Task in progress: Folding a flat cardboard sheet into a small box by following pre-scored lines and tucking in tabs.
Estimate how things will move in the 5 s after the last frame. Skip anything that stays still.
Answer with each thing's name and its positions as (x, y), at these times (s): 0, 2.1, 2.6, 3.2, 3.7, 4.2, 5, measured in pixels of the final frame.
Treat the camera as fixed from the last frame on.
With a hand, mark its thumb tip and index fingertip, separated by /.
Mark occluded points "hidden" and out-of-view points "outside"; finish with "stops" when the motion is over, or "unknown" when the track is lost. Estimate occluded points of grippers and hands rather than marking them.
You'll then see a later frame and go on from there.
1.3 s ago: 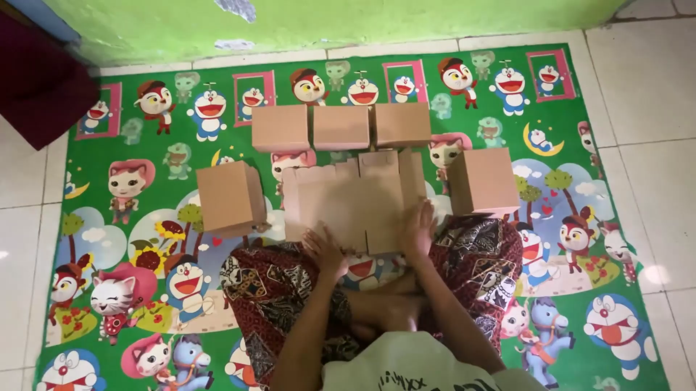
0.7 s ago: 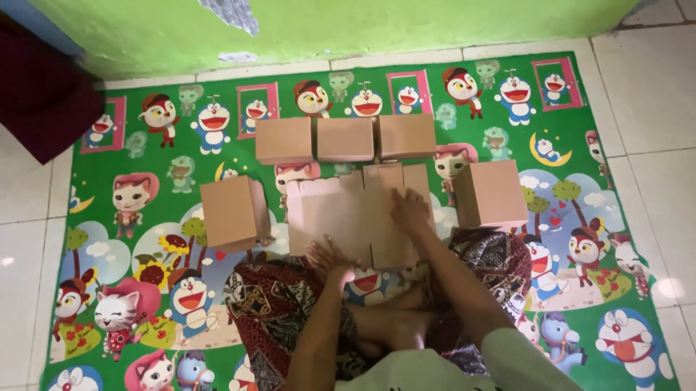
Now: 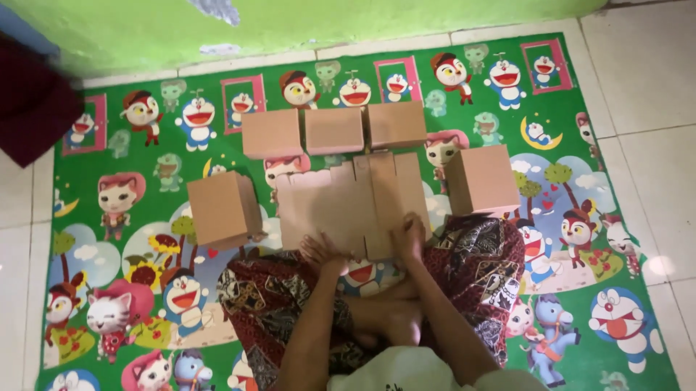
brown die-cut cardboard box blank: (351, 209) (355, 205) (353, 206) (361, 236) (352, 217) (354, 211) (362, 228)
left hand: (350, 255)/(320, 230) (312, 224)/(280, 213) (323, 231)/(314, 214) (328, 237)/(307, 209) (310, 234)/(299, 233) (328, 229)/(316, 193) (358, 220)/(369, 191)
right hand: (392, 227)/(404, 220) (355, 252)/(350, 230) (356, 245)/(334, 219) (334, 228)/(330, 207) (344, 230)/(353, 203) (393, 233)/(388, 206) (400, 241)/(383, 219)

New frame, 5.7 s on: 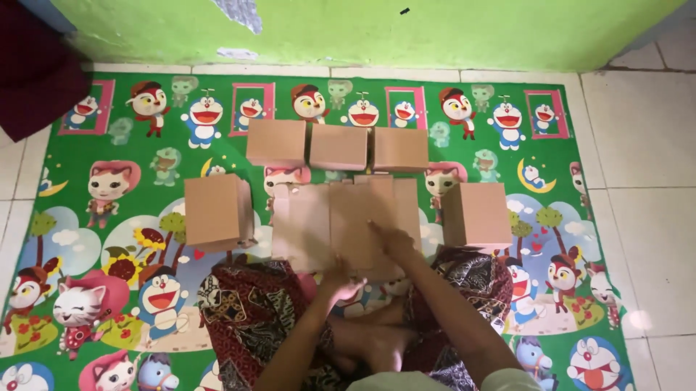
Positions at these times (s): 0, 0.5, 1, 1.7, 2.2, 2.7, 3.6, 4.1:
brown die-cut cardboard box blank: (362, 226) (337, 229) (345, 219) (336, 216) (345, 211) (341, 206) (334, 211) (335, 218)
left hand: (365, 281)/(343, 255) (360, 259)/(342, 221) (354, 272)/(342, 243) (362, 264)/(340, 226) (301, 240)/(302, 248) (288, 236)/(285, 234) (329, 243)/(320, 244) (343, 238)/(336, 214)
right hand: (386, 249)/(370, 223) (390, 252)/(373, 226) (381, 238)/(366, 198) (391, 248)/(393, 235) (403, 246)/(402, 233) (414, 228)/(412, 218) (390, 245)/(387, 242) (371, 250)/(376, 235)

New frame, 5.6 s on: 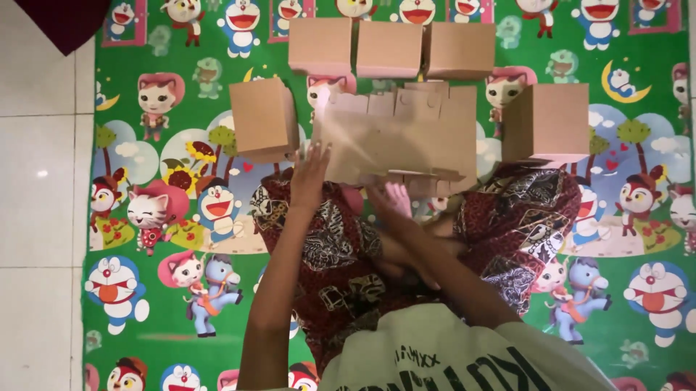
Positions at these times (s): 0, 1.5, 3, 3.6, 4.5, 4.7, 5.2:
brown die-cut cardboard box blank: (391, 139) (391, 143) (382, 146) (385, 146) (389, 166) (397, 161) (394, 152)
left hand: (314, 179)/(328, 145) (321, 166)/(308, 163) (420, 126)/(429, 103) (415, 170)/(411, 145) (380, 153)/(372, 115) (359, 159)/(347, 119) (349, 155)/(353, 135)
right hand: (370, 203)/(364, 191) (355, 165)/(359, 144) (444, 157)/(446, 141) (434, 168)/(427, 136) (416, 140)/(417, 119) (404, 151)/(393, 120) (395, 134)/(391, 115)

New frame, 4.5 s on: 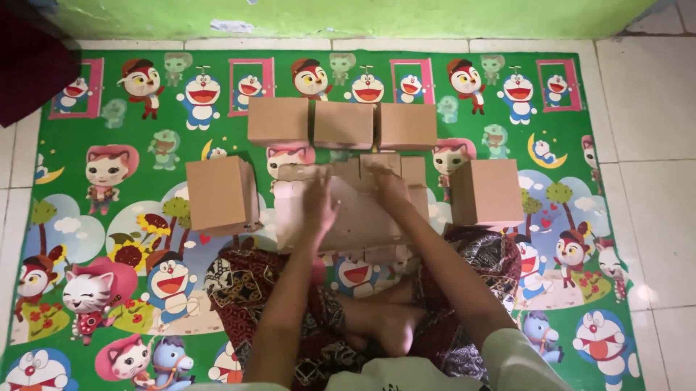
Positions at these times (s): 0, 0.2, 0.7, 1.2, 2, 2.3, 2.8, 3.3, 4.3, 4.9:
brown die-cut cardboard box blank: (348, 215) (356, 209) (352, 201) (351, 190) (338, 188) (336, 187) (356, 199) (355, 194) (362, 214) (362, 214)
left hand: (339, 203)/(329, 168) (319, 209)/(306, 171) (309, 205)/(312, 186) (314, 212)/(310, 178) (320, 199)/(294, 178) (314, 215)/(294, 178) (405, 205)/(405, 194) (432, 202)/(438, 202) (382, 234)/(376, 233) (380, 232)/(379, 229)
right hand: (372, 189)/(372, 169) (362, 199)/(350, 170) (352, 183)/(348, 166) (351, 213)/(335, 181) (325, 188)/(338, 171) (349, 207)/(328, 178) (402, 221)/(410, 232) (409, 228)/(412, 237) (397, 230)/(402, 228) (395, 234)/(396, 230)

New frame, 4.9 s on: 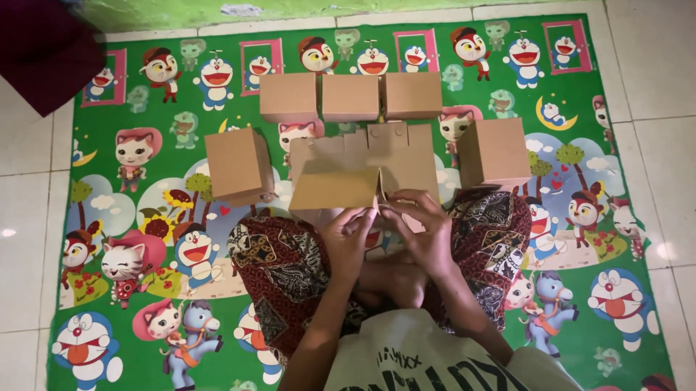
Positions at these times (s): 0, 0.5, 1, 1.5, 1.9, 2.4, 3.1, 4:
brown die-cut cardboard box blank: (353, 193) (355, 186) (368, 140) (337, 167) (332, 175) (334, 176) (339, 176) (341, 174)
left hand: (373, 211)/(372, 209) (377, 208)/(375, 207) (412, 177)/(411, 175) (353, 224)/(355, 223) (386, 189)/(381, 192) (400, 203)/(386, 200) (388, 196)/(382, 201) (391, 202)/(390, 200)
right hand: (386, 211)/(386, 207) (386, 213)/(388, 209) (423, 187)/(425, 185) (402, 186)/(404, 179) (389, 192)/(389, 185) (392, 185)/(390, 181) (396, 193)/(396, 196) (395, 203)/(395, 202)

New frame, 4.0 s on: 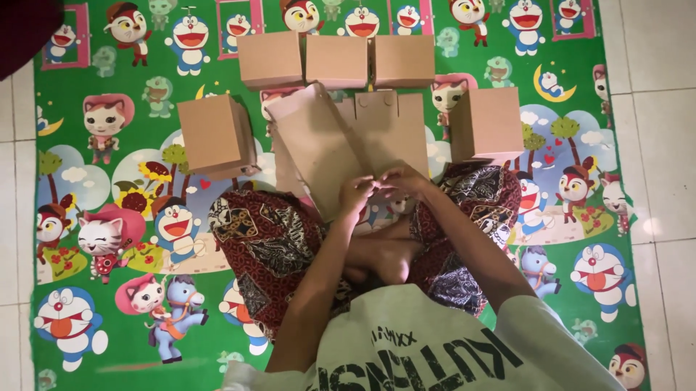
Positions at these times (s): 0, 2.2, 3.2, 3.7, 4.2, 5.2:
brown die-cut cardboard box blank: (323, 152) (328, 161) (321, 163) (327, 167) (327, 165) (342, 157)
left hand: (376, 182)/(375, 180) (312, 233)/(359, 262) (347, 171)/(345, 163) (355, 174)/(350, 172) (354, 180)/(349, 172) (376, 173)/(368, 160)
right hand: (380, 183)/(380, 182) (365, 170)/(366, 164) (367, 172)/(368, 171) (366, 180)/(370, 173) (366, 185)/(365, 176) (365, 174)/(375, 163)

